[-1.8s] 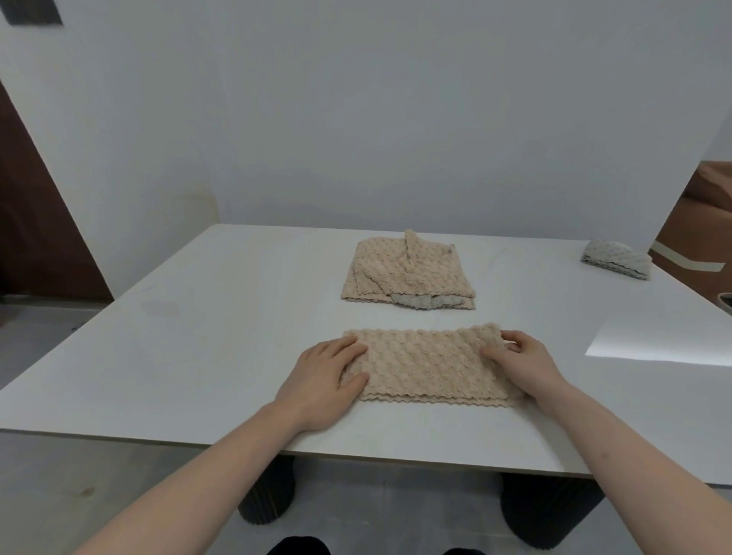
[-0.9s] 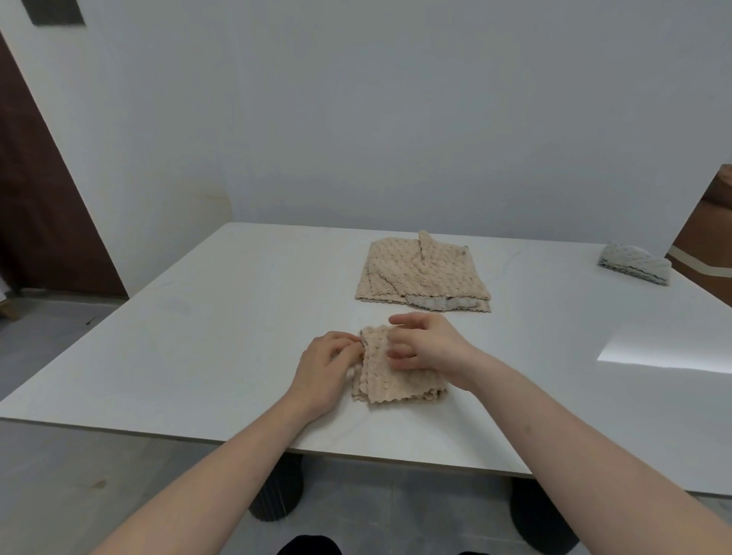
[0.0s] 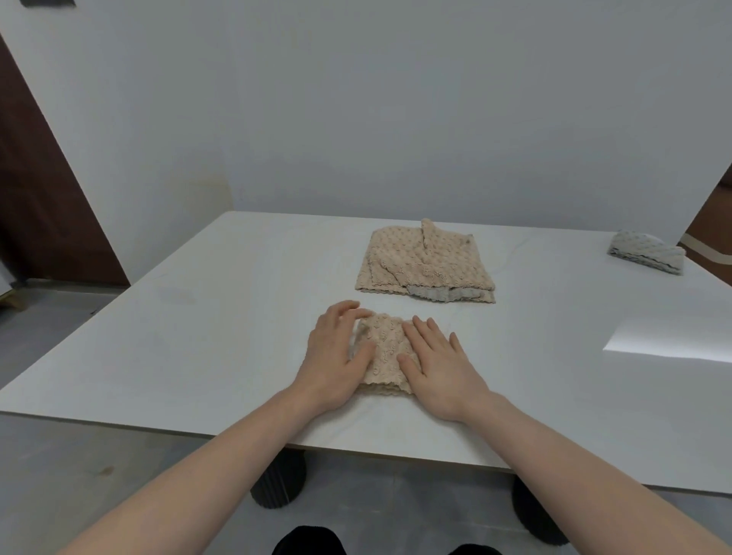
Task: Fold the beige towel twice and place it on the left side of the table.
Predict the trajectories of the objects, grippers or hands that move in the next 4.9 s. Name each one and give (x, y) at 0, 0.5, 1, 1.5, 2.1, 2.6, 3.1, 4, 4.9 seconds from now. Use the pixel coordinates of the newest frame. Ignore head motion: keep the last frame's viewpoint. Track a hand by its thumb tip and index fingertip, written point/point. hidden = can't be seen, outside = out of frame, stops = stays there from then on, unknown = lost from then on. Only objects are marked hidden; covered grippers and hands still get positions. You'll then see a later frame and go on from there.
beige textured towel: (387, 354) (397, 356) (397, 356) (397, 356) (397, 356) (397, 356) (402, 355) (390, 342) (237, 318)
left hand: (372, 338)/(371, 316) (384, 353)/(380, 320) (377, 368)/(367, 328) (368, 361)/(355, 325) (368, 362)/(355, 330) (368, 363)/(351, 332) (364, 369)/(357, 350) (356, 338)/(352, 340) (193, 313)/(195, 315)
right hand: (402, 353)/(407, 320) (406, 354)/(416, 321) (423, 370)/(433, 336) (429, 359)/(438, 320) (418, 364)/(432, 325) (416, 362)/(434, 323) (452, 383)/(448, 359) (419, 345)/(432, 342) (256, 307)/(266, 310)

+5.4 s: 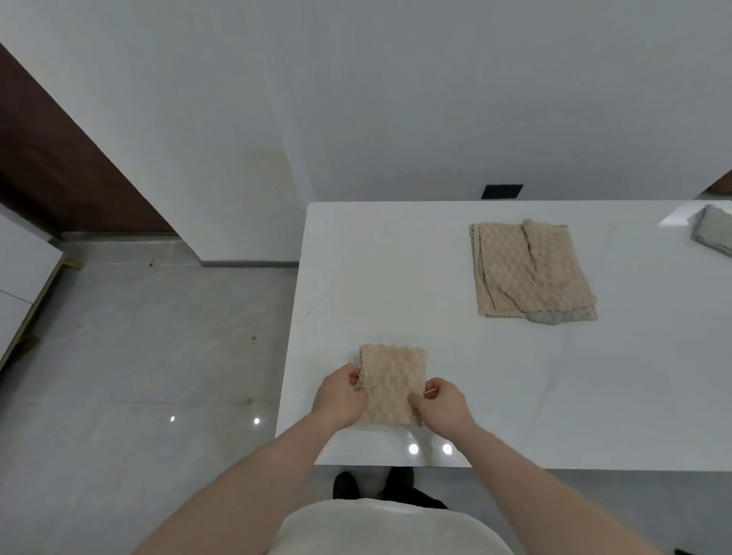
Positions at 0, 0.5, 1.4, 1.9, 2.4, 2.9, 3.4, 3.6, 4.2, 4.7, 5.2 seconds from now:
beige textured towel: (392, 385) (364, 356) (369, 286) (386, 247) (391, 238) (386, 245) stops
left hand: (361, 388)/(366, 380) (336, 356)/(339, 355) (342, 268)/(341, 271) (365, 232)/(358, 235) (371, 230)/(382, 222) (356, 256)/(380, 232) (313, 268)/(344, 241) (311, 305)/(338, 273) (282, 355)/(307, 318) (343, 366)/(359, 325) (364, 372)/(372, 325)
right hand: (413, 395)/(420, 398) (382, 367)/(389, 371) (373, 298)/(376, 305) (390, 252)/(392, 260) (387, 248)/(409, 235) (386, 270)/(401, 243) (380, 297)/(388, 263) (376, 338)/(384, 299) (377, 399)/(385, 353) (447, 406)/(444, 358) (479, 409)/(474, 358)

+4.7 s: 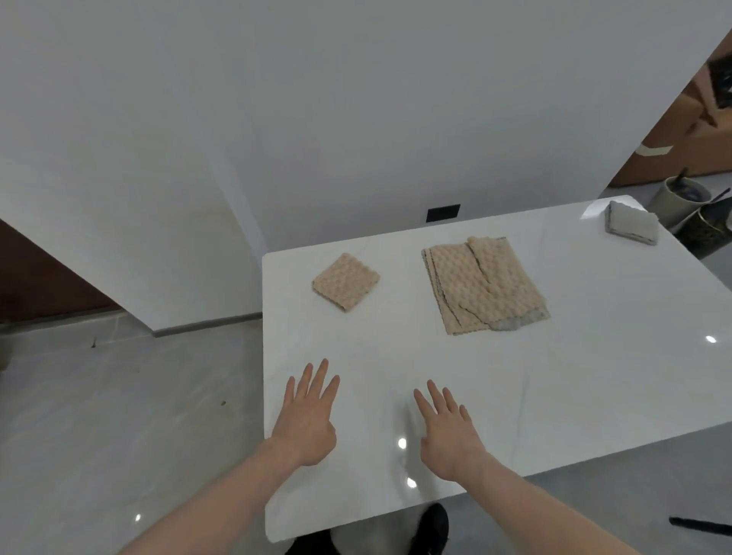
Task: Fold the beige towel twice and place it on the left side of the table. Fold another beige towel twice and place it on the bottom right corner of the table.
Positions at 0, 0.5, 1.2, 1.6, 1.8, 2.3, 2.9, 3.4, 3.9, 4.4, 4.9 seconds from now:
beige textured towel: (486, 281) (486, 281) (486, 281) (486, 281) (486, 281) (486, 281) (486, 281) (489, 286) (496, 292) (498, 291) (505, 297)
left hand: (325, 417)/(333, 370) (347, 419)/(347, 368) (414, 394)/(406, 349) (516, 386)/(498, 345) (530, 379)/(511, 338) (517, 355)/(506, 320) (506, 338)/(498, 313) (502, 341)/(501, 327) (498, 345)/(498, 327) (501, 346)/(502, 318) (500, 344)/(505, 335)
right hand: (434, 433)/(422, 386) (465, 430)/(449, 380) (538, 394)/(515, 351) (617, 368)/(586, 331) (625, 362)/(595, 325) (604, 341)/(578, 307) (528, 320)/(521, 300) (532, 318)/(527, 309) (542, 324)/(543, 325) (537, 322)/(531, 314) (551, 324)/(552, 327)

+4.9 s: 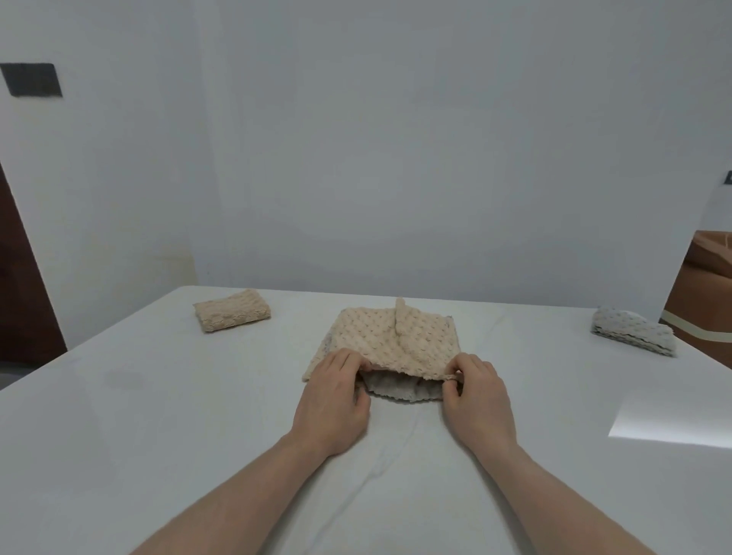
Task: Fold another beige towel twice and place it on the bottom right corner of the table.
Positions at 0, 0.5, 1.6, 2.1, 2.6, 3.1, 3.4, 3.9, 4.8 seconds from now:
beige textured towel: (397, 340) (405, 359) (394, 443) (403, 447) (399, 481) (404, 512) (406, 511) (402, 496) (402, 496)
left hand: (358, 388)/(368, 373) (342, 400)/(355, 390) (311, 270)/(303, 284) (330, 326)/(333, 327) (327, 400)/(322, 405) (306, 516)/(305, 511) (309, 537)/(305, 523) (397, 492)/(406, 463) (388, 481)/(380, 424)
right hand: (453, 382)/(449, 381) (475, 407)/(463, 386) (526, 297)/(524, 305) (494, 351)/(486, 352) (498, 422)/(489, 428) (526, 548)/(514, 550) outside (458, 488)/(447, 450) (437, 469)/(448, 422)

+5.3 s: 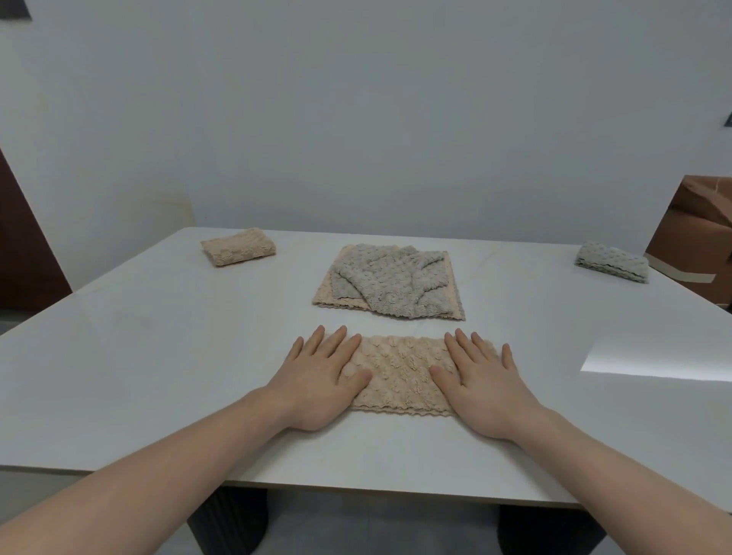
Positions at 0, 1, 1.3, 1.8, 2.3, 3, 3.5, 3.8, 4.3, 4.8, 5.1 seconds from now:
beige textured towel: (400, 373) (400, 373) (404, 375) (376, 368) (349, 373) (345, 367) (357, 368) stops
left hand: (367, 368)/(358, 331) (332, 369)/(316, 330) (327, 371)/(314, 332) (317, 367)/(317, 333) (317, 348)/(326, 368) (316, 367)/(304, 383) (352, 356)/(352, 324) (345, 367)/(341, 332) (330, 381)/(324, 339) (316, 376)/(325, 336) (304, 378)/(318, 336)
right hand: (435, 364)/(449, 331) (466, 355)/(483, 349) (477, 370)/(487, 345) (409, 318)/(421, 283) (344, 339)/(346, 299) (367, 368)/(372, 330) (369, 369)/(381, 330) (372, 373)/(385, 334) (377, 383)/(390, 342) (381, 384)/(392, 341) (386, 385)/(393, 338)

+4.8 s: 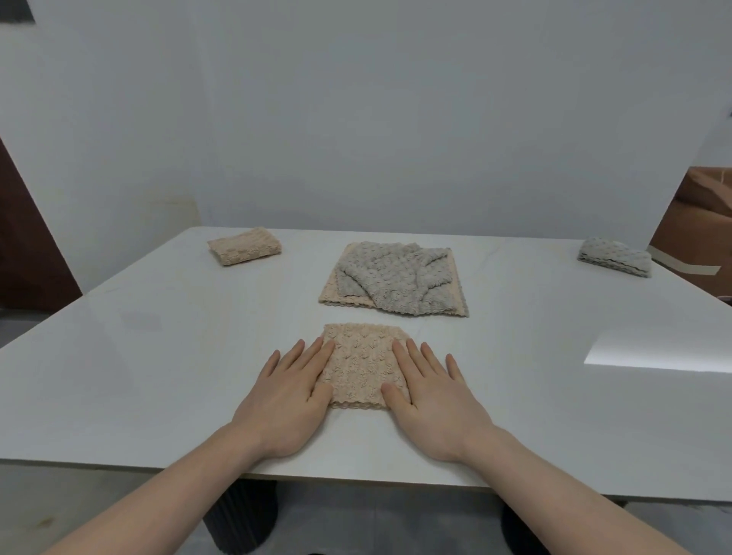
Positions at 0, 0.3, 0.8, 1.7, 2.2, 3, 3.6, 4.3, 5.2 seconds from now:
beige textured towel: (363, 364) (363, 364) (364, 352) (444, 304) (633, 296) (691, 298) outside outside outside
left hand: (324, 374)/(331, 334) (312, 376)/(325, 334) (318, 357)/(317, 340) (403, 298)/(393, 299) (593, 294)/(587, 298) (657, 284)/(655, 300) (729, 303)/outside outside outside/(705, 320)
right hand: (387, 381)/(397, 338) (392, 382)/(398, 335) (397, 356)/(401, 327) (483, 301)/(486, 304) (677, 287)/(677, 291) (728, 290)/outside outside outside outside/(715, 310)

